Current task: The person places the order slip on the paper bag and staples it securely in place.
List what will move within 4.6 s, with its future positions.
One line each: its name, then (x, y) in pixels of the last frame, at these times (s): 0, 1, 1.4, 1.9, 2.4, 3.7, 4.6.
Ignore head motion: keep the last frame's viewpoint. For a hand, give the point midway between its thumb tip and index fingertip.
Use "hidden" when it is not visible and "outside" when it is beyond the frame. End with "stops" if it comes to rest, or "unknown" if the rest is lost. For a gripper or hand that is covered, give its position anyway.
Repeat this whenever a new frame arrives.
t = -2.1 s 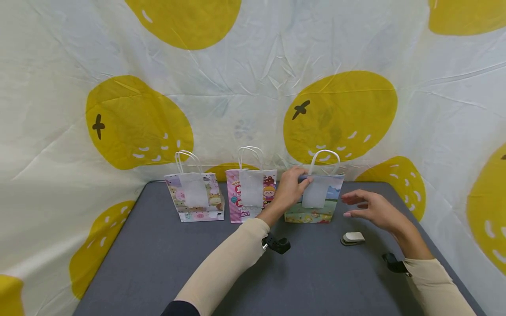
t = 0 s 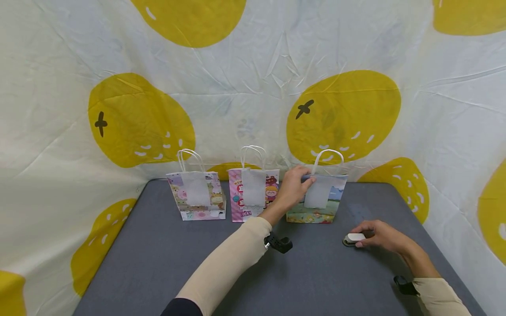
small white stapler: (354, 239) (354, 233) (354, 225) (356, 207) (360, 190) (342, 158) (326, 168)
right hand: (359, 242) (361, 238) (360, 226) (363, 204) (368, 186) (351, 156) (334, 164)

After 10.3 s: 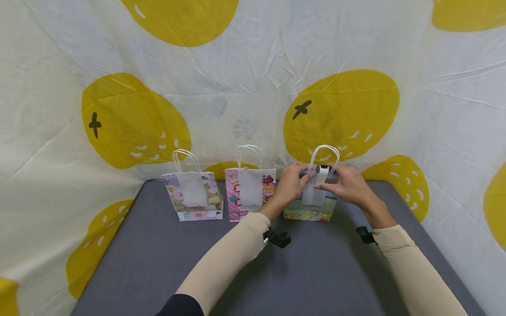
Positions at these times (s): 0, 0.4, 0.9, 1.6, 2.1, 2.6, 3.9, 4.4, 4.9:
small white stapler: (322, 176) (323, 172) (327, 166) (338, 163) (354, 167) (361, 173) (339, 222) (339, 229) (340, 230)
right hand: (325, 180) (324, 177) (325, 168) (341, 167) (356, 170) (365, 174) (348, 218) (346, 225) (348, 227)

